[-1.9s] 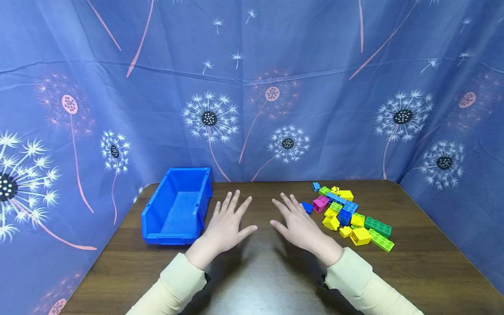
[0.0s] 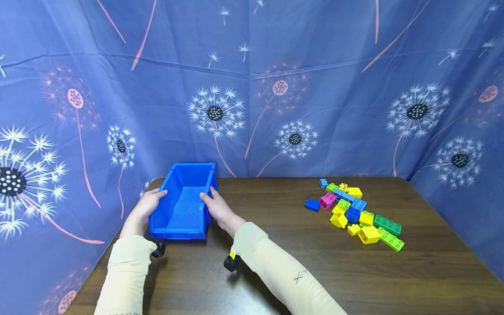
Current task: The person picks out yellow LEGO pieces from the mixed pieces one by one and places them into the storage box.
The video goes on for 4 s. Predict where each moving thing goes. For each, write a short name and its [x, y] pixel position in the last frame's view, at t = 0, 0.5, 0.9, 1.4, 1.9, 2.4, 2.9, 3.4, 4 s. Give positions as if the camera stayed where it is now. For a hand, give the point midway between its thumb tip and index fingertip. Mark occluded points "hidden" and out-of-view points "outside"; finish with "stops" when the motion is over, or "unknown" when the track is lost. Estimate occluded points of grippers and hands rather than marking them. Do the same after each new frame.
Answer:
blue plastic storage bin: [185, 201] [188, 202] [190, 203] [193, 206] [198, 208] [206, 209] [215, 212] [228, 214] [241, 216]
left hand: [168, 191] [170, 192] [172, 193] [176, 197] [181, 199] [187, 198] [197, 199] [208, 200] [222, 202]
right hand: [209, 190] [212, 190] [214, 190] [218, 193] [223, 195] [231, 196] [242, 199] [254, 202] [269, 204]

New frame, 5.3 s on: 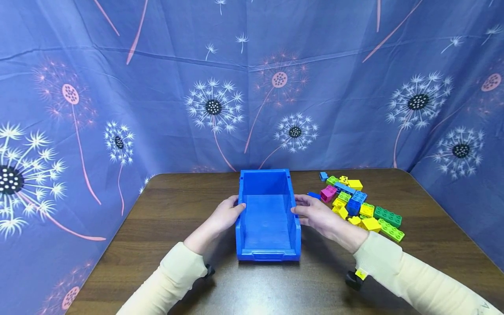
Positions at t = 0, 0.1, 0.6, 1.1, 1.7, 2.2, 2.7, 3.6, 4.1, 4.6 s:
blue plastic storage bin: [267, 216] [269, 216] [276, 219] stops
yellow LEGO brick: [341, 212] [341, 212] [341, 212] [341, 212] [341, 212] [341, 212] [341, 212] [332, 210] stops
left hand: [247, 201] [249, 201] [256, 204] [257, 193] [262, 178] stops
right hand: [297, 203] [299, 204] [307, 206] [310, 206] [310, 208] [320, 196] [333, 197] [337, 213] stops

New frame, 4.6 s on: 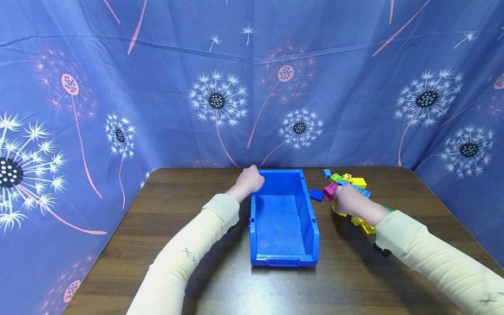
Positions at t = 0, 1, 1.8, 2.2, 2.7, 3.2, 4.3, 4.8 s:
yellow LEGO brick: [336, 208] [328, 185] [302, 184] [289, 191] [277, 206] [271, 218] [265, 231] [265, 234]
right hand: [343, 211] [331, 191] [303, 188] [288, 197] [276, 213] [270, 225] [268, 236] [267, 239]

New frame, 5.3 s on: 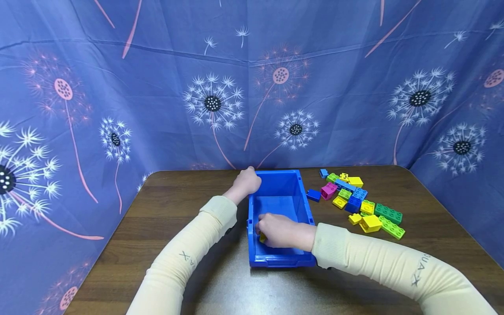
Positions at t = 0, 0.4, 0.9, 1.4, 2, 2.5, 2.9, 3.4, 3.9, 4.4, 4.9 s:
right hand: [265, 240] [266, 236] [270, 226] [278, 213] [294, 198] [317, 192] [337, 189] [354, 185] [364, 196] [370, 214] [372, 222]

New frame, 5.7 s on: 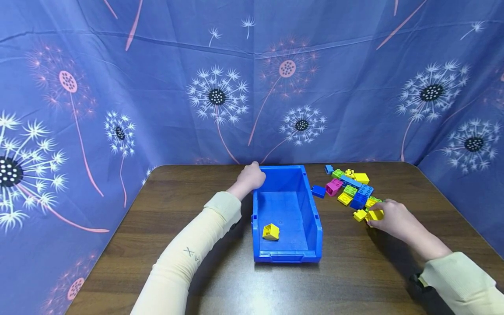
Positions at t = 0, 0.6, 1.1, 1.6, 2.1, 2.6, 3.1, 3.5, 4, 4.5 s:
yellow LEGO brick: [374, 216] [368, 207] [358, 198] [348, 192] [330, 194] [310, 199] [297, 207] [291, 214] [284, 224] [281, 230]
right hand: [378, 219] [372, 209] [359, 198] [351, 193] [330, 193] [311, 201] [297, 211] [290, 219] [283, 229] [281, 235]

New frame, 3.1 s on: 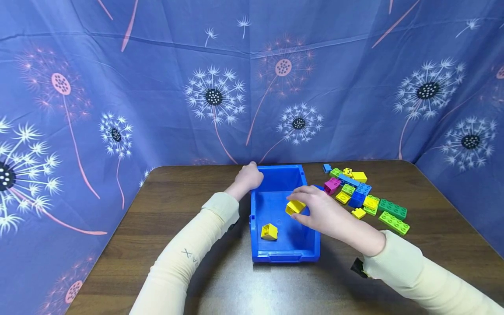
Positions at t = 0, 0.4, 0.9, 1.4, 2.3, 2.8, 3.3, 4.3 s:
yellow LEGO brick: [295, 207] [289, 214] [282, 224] [279, 230] [278, 237] [278, 238] [278, 238] [283, 237]
right hand: [295, 211] [288, 219] [281, 229] [279, 235] [278, 242] [279, 243] [280, 242] [279, 226]

